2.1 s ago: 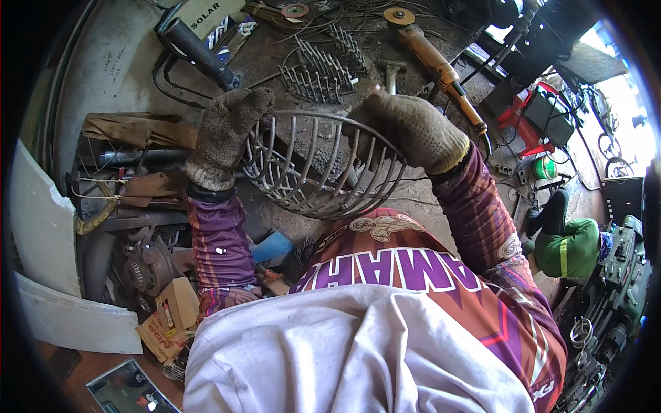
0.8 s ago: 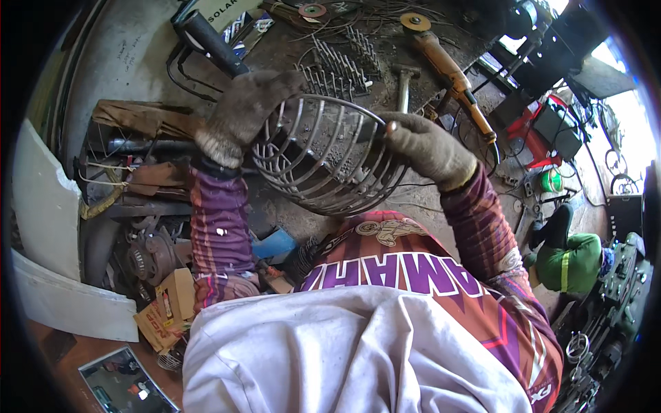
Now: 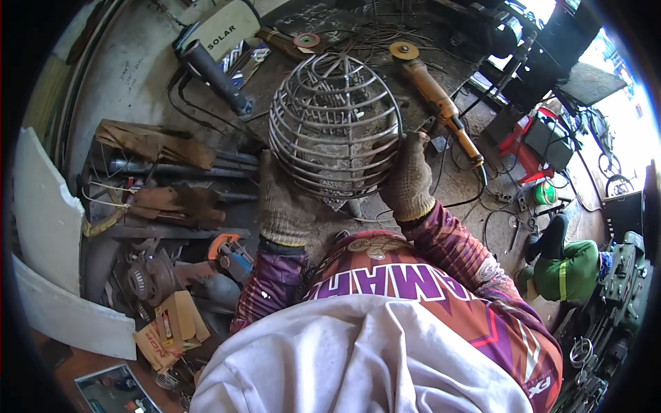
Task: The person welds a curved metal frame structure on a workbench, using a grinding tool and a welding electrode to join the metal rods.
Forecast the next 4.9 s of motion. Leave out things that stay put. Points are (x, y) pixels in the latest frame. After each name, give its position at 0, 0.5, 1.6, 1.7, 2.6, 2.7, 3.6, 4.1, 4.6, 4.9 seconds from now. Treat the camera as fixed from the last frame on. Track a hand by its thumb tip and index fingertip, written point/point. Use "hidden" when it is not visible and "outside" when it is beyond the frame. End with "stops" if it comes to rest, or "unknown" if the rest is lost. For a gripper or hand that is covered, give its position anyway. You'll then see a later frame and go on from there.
curved metal rod cage frame: (335, 128) (308, 137) (297, 143) (294, 142) (261, 127) (260, 119) (261, 121) (287, 121) (301, 133) (307, 143)
left hand: (264, 154)/(294, 131) (240, 151)/(258, 136) (229, 146)/(241, 139) (227, 146)/(239, 140) (233, 143)/(242, 145) (245, 150)/(249, 152) (220, 155)/(227, 143) (218, 119)/(228, 112) (222, 135)/(239, 125) (227, 140)/(244, 127)
right hand: (414, 133)/(381, 145) (424, 135)/(368, 139) (386, 162)/(404, 152) (387, 162)/(403, 152) (394, 162)/(408, 151) (396, 163)/(410, 150) (398, 159)/(411, 150) (393, 159)/(409, 151) (384, 158)/(401, 149) (397, 150)/(402, 139)

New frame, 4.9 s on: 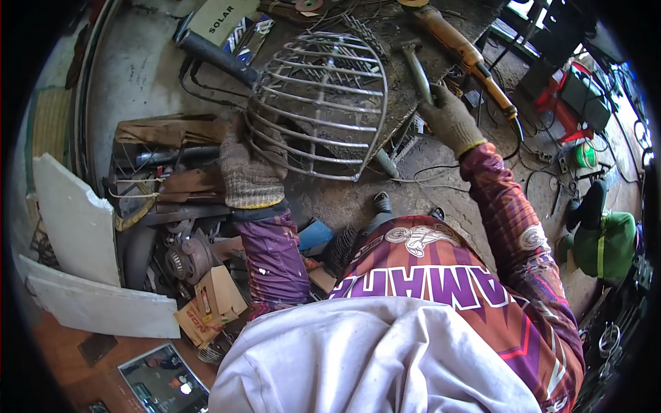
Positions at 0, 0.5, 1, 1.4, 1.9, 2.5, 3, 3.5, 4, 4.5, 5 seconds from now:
curved metal rod cage frame: (320, 105) (313, 90) (327, 85) (342, 86) (352, 90) (352, 90) (352, 90) (349, 96) (342, 88) (326, 103) (327, 84)
metal-handled hammer: (418, 74) (412, 57) (415, 61) (415, 61) (415, 61) (415, 61) (415, 61) (415, 61) (415, 60) (402, 40) (401, 46)
left hand: (235, 115)/(250, 98) (250, 95)/(258, 86) (296, 60)/(310, 62) (314, 41)/(321, 41) (274, 108)/(269, 105) (331, 139)/(306, 127) (308, 116)/(284, 110) (338, 46)/(318, 49) (312, 40)/(312, 38) (269, 57)/(276, 61) (301, 27)/(303, 37)
right hand: (423, 104)/(429, 92) (431, 80)/(442, 72) (391, 78)/(374, 82) (401, 83)/(386, 85) (403, 117)/(411, 122) (412, 143)/(420, 150) (444, 148)/(442, 153) (446, 126)/(444, 139) (431, 95)/(446, 95) (412, 65)/(422, 55) (403, 72)/(400, 69)

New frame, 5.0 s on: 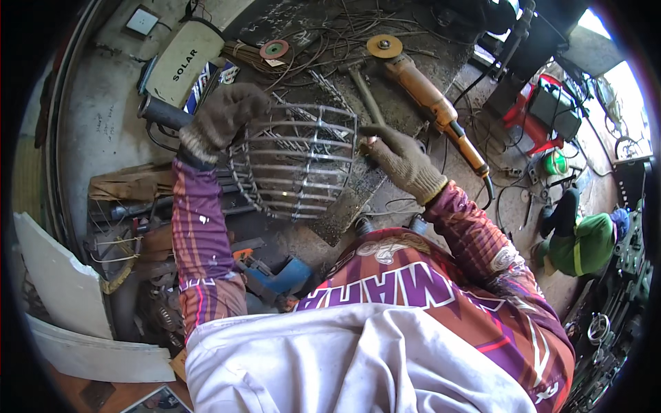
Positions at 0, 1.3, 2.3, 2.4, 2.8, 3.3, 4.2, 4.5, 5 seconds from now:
curved metal rod cage frame: (295, 161) (311, 135) stops
welding electrode holder with rod: (522, 26) hidden (518, 30) (516, 22) (515, 23) (568, 50) (555, 120) (507, 104) (493, 94)
left hand: (264, 102)/(267, 108) (307, 167)/(271, 156) (319, 189)/(294, 181) (314, 192)/(288, 185) (311, 190)/(281, 185) (317, 192)/(284, 187) (331, 186)/(298, 177) stops
right hand: (371, 141)/(368, 132) (493, 59)/(493, 62) (512, 43)/(499, 41) (512, 38)/(494, 38) (507, 40)/(493, 40) (551, 56)/(547, 59) (529, 154)/(532, 147) (489, 137)/(502, 121) (478, 125)/(486, 109)

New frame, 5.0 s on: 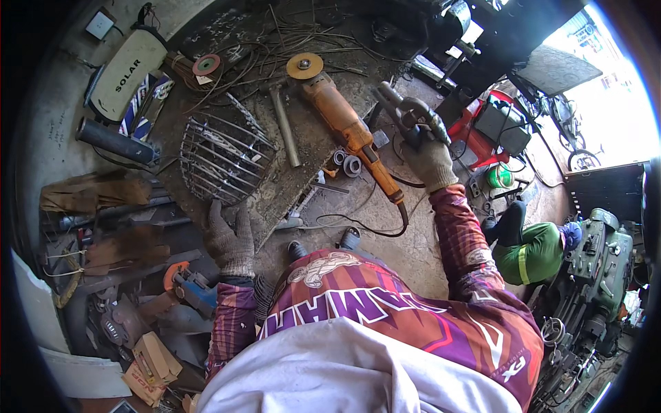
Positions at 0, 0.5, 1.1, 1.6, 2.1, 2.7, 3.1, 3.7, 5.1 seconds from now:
welding electrode holder with rod: (411, 117) (427, 107) (430, 103) (435, 105) (435, 106) (425, 98) (457, 91) (433, 109) (469, 141)
right hand: (403, 145)/(414, 128) (414, 131)/(422, 125) (411, 128)/(417, 124) (412, 130)/(416, 125) (416, 132)/(420, 125) (412, 123)/(415, 124) (431, 112)/(428, 116) (410, 133)/(411, 131) (438, 154)/(442, 149)

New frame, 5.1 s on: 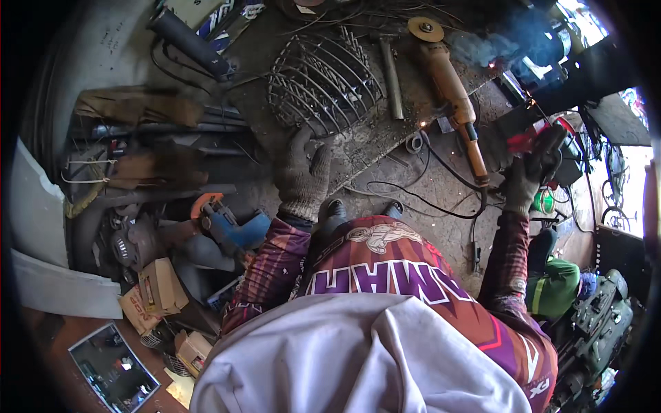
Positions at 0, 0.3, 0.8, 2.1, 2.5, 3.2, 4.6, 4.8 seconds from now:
curved metal rod cage frame: (322, 85) (322, 85) (320, 93) (299, 151) (304, 152) stops
welding electrode holder with rod: (545, 155) (541, 243) (492, 297) (411, 227) (405, 231) (405, 227) (407, 223) (405, 222)
left hand: (328, 146)/(311, 129) (305, 104)/(290, 81) (348, 53)/(338, 48) (286, 133)/(261, 125) (290, 137)/(268, 125) (292, 141)/(269, 132) (289, 134)/(268, 127) (289, 131)/(270, 129)
right hand: (516, 156)/(519, 153) (516, 241)/(522, 240) (458, 291)/(470, 284) (374, 250)/(393, 226) (367, 251)/(386, 226) (369, 250)/(384, 218) (373, 244)/(393, 216) (369, 241)/(386, 216)

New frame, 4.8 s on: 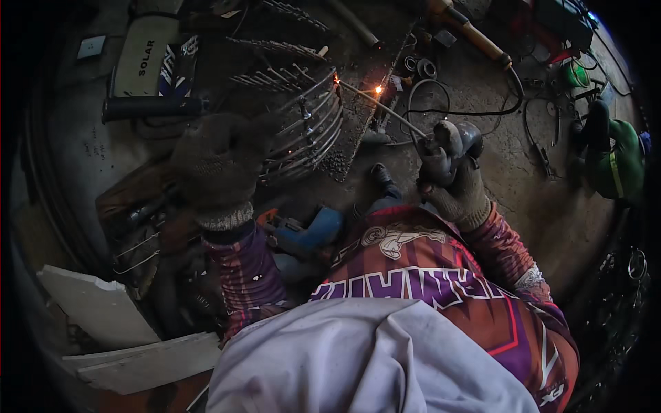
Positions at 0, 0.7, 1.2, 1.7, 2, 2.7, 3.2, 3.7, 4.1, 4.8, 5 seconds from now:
curved metal rod cage frame: (302, 128) (302, 130) (302, 129) (297, 128) (299, 128) (299, 129) (300, 129) (297, 129) (296, 129) (289, 147) (300, 128)
welding electrode holder with rod: (447, 150) (444, 149) (436, 157) (452, 142) (444, 142) (453, 139) (459, 138) (439, 138) (435, 135) (434, 130) (454, 124)
left hand: (263, 120)/(245, 129) (269, 120)/(244, 127) (274, 119)/(248, 124) (267, 109)/(239, 125) (271, 115)/(241, 124) (247, 121)/(234, 121) (252, 115)/(234, 124) (269, 114)/(242, 127) (268, 116)/(239, 127) (253, 124)/(233, 129) (244, 118)/(239, 119)
right hand: (420, 189)/(424, 153) (415, 193)/(426, 153) (411, 180)/(424, 148) (423, 181)/(432, 143) (415, 181)/(425, 144) (411, 181)/(403, 170) (422, 174)/(427, 142) (411, 177)/(421, 137) (408, 177)/(417, 145) (406, 180)/(404, 147) (422, 167)/(430, 125)

